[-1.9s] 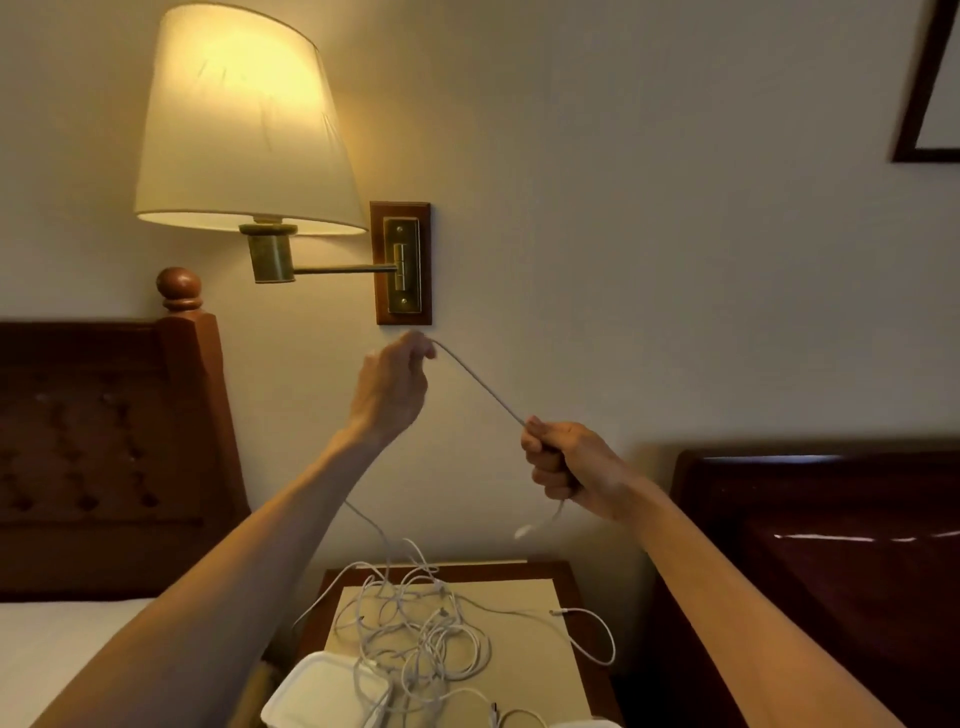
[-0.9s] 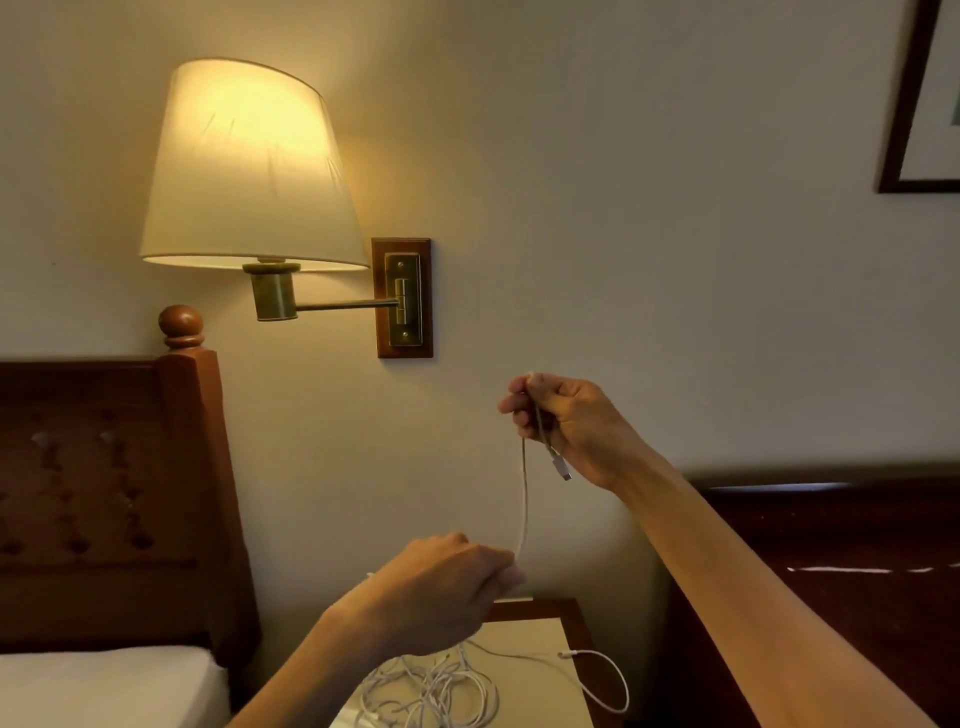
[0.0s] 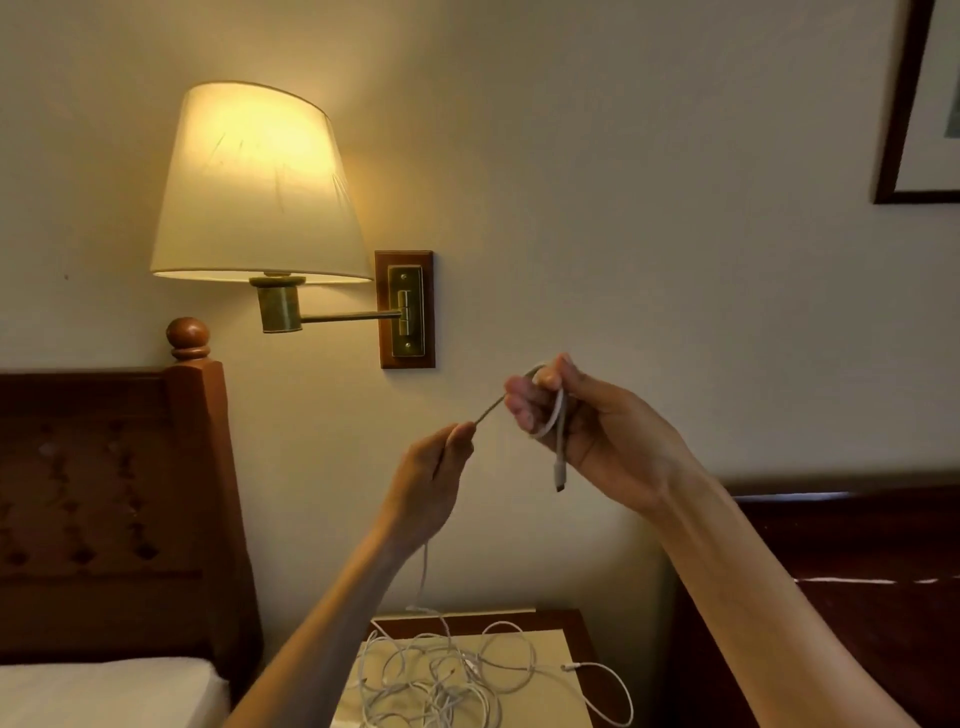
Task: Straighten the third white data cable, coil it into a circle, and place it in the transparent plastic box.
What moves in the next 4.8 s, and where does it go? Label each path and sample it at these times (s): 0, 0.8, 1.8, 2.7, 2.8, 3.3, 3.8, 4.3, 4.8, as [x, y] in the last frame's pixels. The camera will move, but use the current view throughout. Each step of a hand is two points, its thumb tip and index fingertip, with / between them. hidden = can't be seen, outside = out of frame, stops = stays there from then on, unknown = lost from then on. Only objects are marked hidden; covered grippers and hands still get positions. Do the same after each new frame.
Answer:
white data cable: [533, 383] [512, 459] [520, 456] [502, 453] [514, 425] [524, 402] [535, 432] [495, 485] [499, 457]
left hand: [472, 429]/[477, 467] [495, 419]/[478, 451] [500, 474]/[472, 518] [468, 416]/[464, 450] [465, 445]/[460, 477] [444, 565]/[457, 574] [489, 576]/[484, 598] [469, 422]/[462, 451] [445, 484]/[460, 488]
right hand: [553, 359]/[548, 392] [513, 434]/[495, 477] [519, 416]/[507, 452] [522, 420]/[512, 454] [542, 389]/[534, 414] [551, 367]/[544, 383] [538, 386]/[524, 407] [501, 450]/[480, 484] [521, 417]/[517, 444]

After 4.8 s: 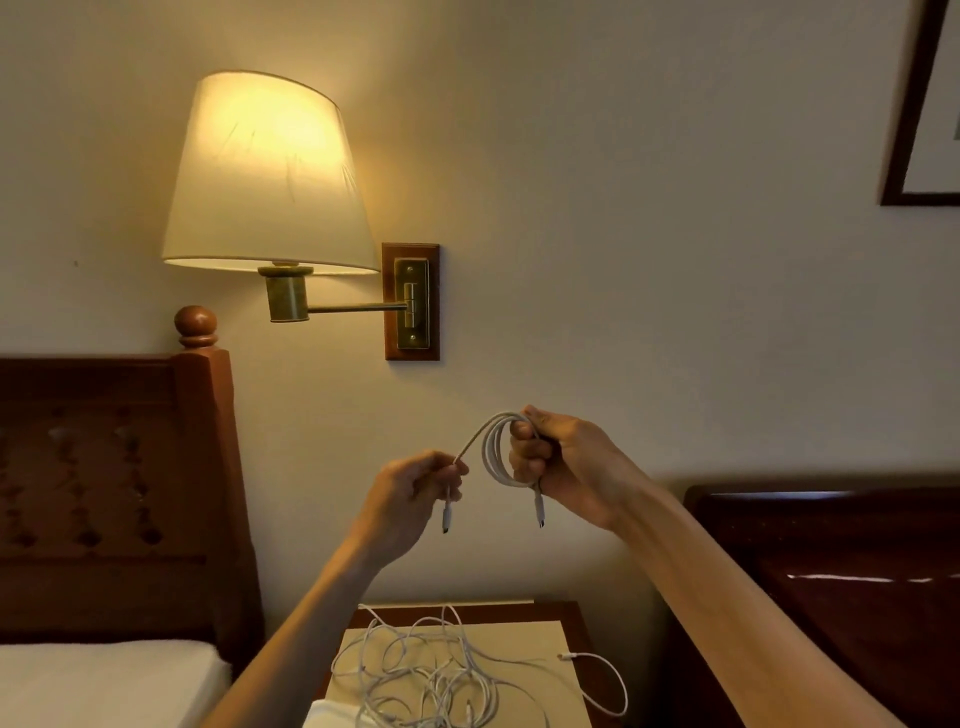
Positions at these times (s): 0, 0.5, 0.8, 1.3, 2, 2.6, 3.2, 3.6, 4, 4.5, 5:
white data cable: [502, 447] [492, 449] [491, 453] [479, 434] [463, 434] [463, 439] [471, 449] [482, 450] [466, 444] [466, 456] [478, 460]
left hand: [449, 473]/[463, 477] [458, 434]/[468, 429] [480, 455]/[490, 449] [473, 439]/[471, 439] [419, 397]/[444, 421] [446, 397]/[461, 437] [456, 410]/[471, 446] [460, 412]/[478, 455] [432, 403]/[452, 444] [431, 419]/[455, 459] [444, 423]/[467, 462]
right hand: [525, 408]/[522, 434] [507, 404]/[491, 437] [505, 407]/[485, 441] [496, 388]/[486, 421] [474, 388]/[461, 420] [480, 413]/[468, 429] [495, 425]/[488, 418] [489, 442]/[505, 441] [500, 470]/[508, 470] [489, 505]/[479, 494] [518, 473]/[508, 474]

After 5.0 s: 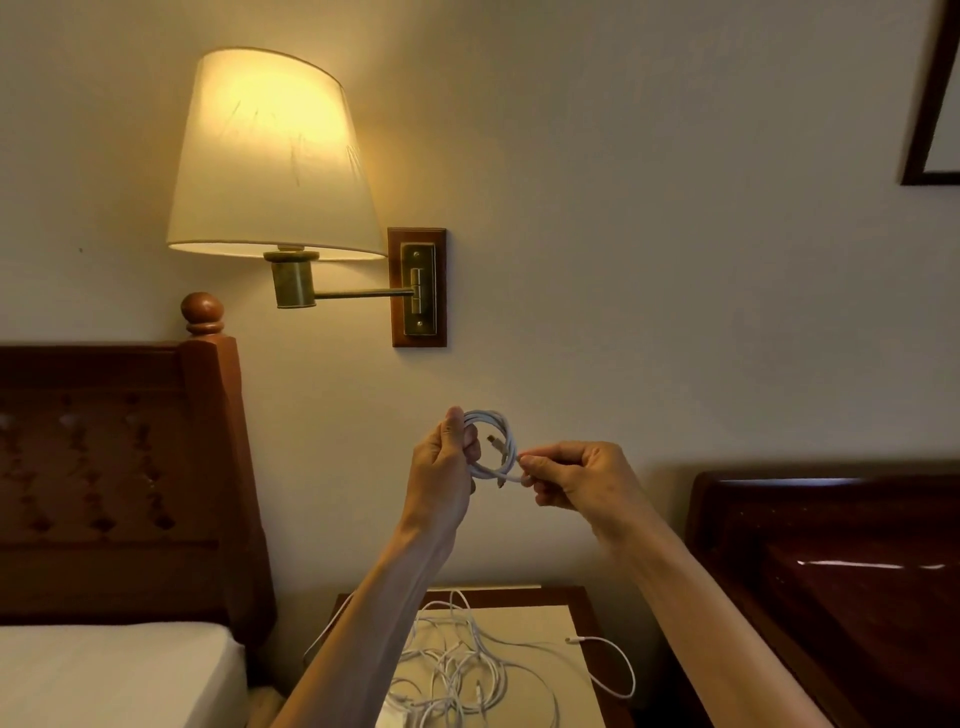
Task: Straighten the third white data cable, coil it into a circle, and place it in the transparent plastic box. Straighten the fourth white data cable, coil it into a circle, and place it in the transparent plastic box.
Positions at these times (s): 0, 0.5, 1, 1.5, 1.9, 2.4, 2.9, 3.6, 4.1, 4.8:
white data cable: [489, 446] [487, 453] [497, 454] [503, 558] outside outside outside outside stops
white data cable: hidden hidden hidden hidden hidden hidden hidden [460, 682] [470, 670] [439, 541]
left hand: [454, 409]/[477, 447] [455, 418]/[491, 442] [490, 448]/[486, 430] [494, 540]/[481, 526] outside outside outside outside/[436, 705] [438, 704]/[445, 705] [433, 540]/[432, 496]
right hand: [529, 459]/[519, 460] [513, 432]/[486, 448] [510, 445]/[502, 438] [513, 542]/[506, 527] outside outside outside [498, 698]/[504, 719] [513, 656]/[509, 692] [469, 490]/[462, 508]

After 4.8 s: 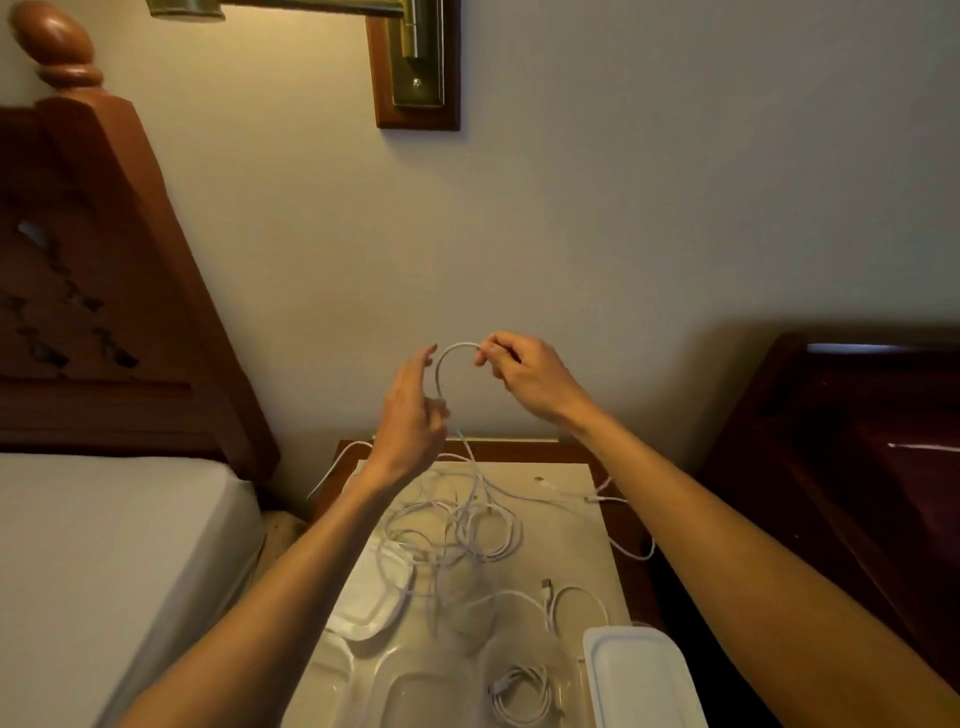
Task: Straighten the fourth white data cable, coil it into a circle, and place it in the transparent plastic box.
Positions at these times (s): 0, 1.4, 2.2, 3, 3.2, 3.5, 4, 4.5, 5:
white data cable: [447, 405] [570, 252] [675, 127] outside outside outside [799, 181] [735, 62] [705, 141]
left hand: [440, 402]/[438, 348] [555, 238]/[532, 264] [719, 203]/[652, 269] outside outside [526, 233]/[531, 285] [809, 119]/[719, 204] [570, 6]/[532, 124] [467, 182]/[483, 227]
right hand: [487, 343]/[477, 365] [736, 40]/[659, 91] outside/[683, 45] outside/[738, 89] outside outside [730, 66]/[662, 168] outside [826, 76]/[802, 94]

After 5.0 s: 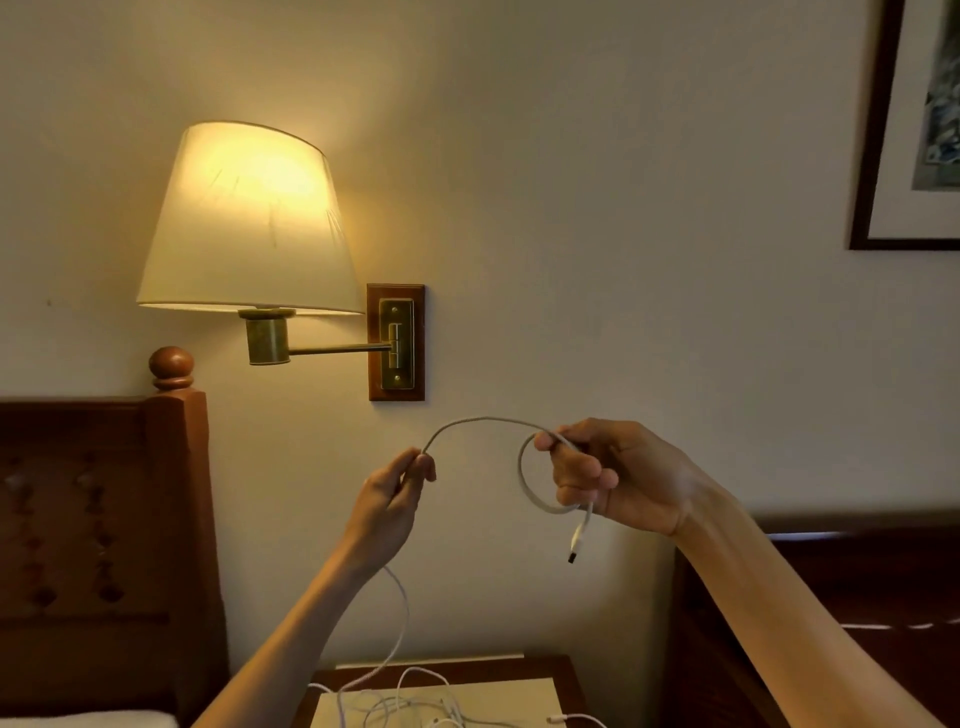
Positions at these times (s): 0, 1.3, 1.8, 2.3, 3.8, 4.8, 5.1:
white data cable: [528, 447] [541, 511] [560, 396] [538, 470] [525, 471] [525, 434] [506, 480]
left hand: [424, 457]/[434, 480] [538, 472]/[500, 471] [448, 464]/[440, 498] [540, 526]/[499, 557] [512, 494]/[496, 507] [466, 570]/[435, 607] [504, 508]/[480, 547]
right hand: [558, 432]/[542, 445] [517, 454]/[499, 499] [599, 370]/[597, 382] [524, 415]/[507, 446] [518, 430]/[505, 465] [551, 389]/[540, 411] [500, 440]/[489, 480]

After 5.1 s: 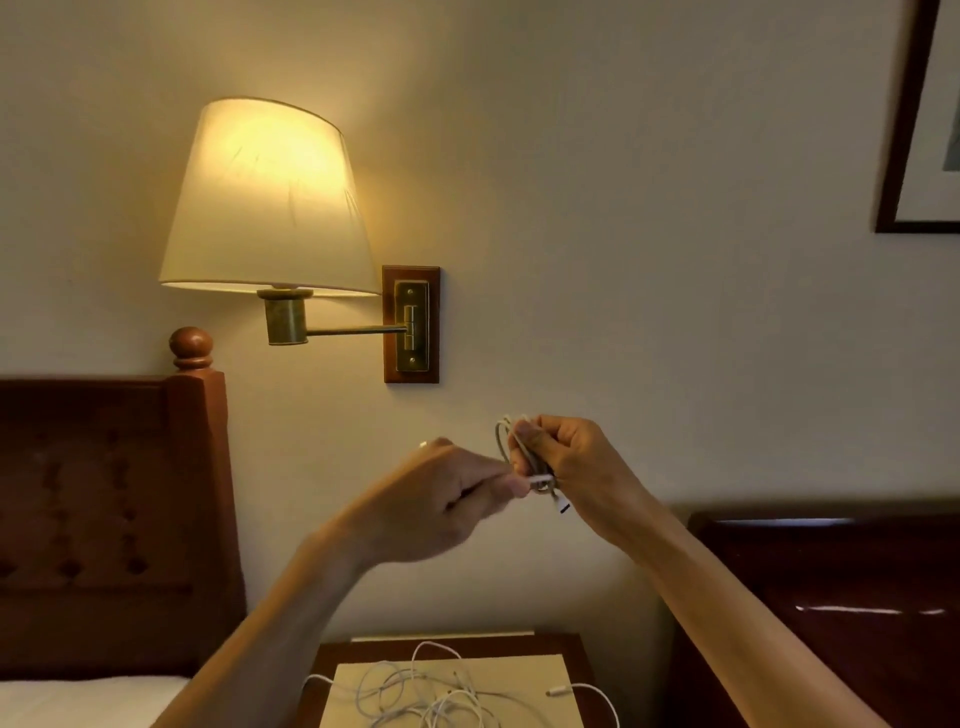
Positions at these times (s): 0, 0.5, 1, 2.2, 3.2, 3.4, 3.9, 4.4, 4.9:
white data cable: [528, 458] [505, 473] [513, 471] [512, 435] [498, 472] [494, 478] [482, 465] [476, 460] [483, 453]
left hand: [528, 484]/[504, 522] [491, 431]/[473, 452] [470, 455]/[480, 444] [471, 494]/[473, 559] [484, 456]/[493, 483] [485, 434]/[499, 467] [457, 428]/[475, 459] [447, 422]/[465, 466] [447, 413]/[460, 467]
right hand: [521, 419]/[510, 458] [520, 431]/[507, 471] [536, 437]/[539, 453] [531, 393]/[523, 418] [505, 420]/[509, 459] [499, 420]/[487, 458] [526, 441]/[521, 448] [489, 466]/[493, 457] [498, 456]/[515, 454]

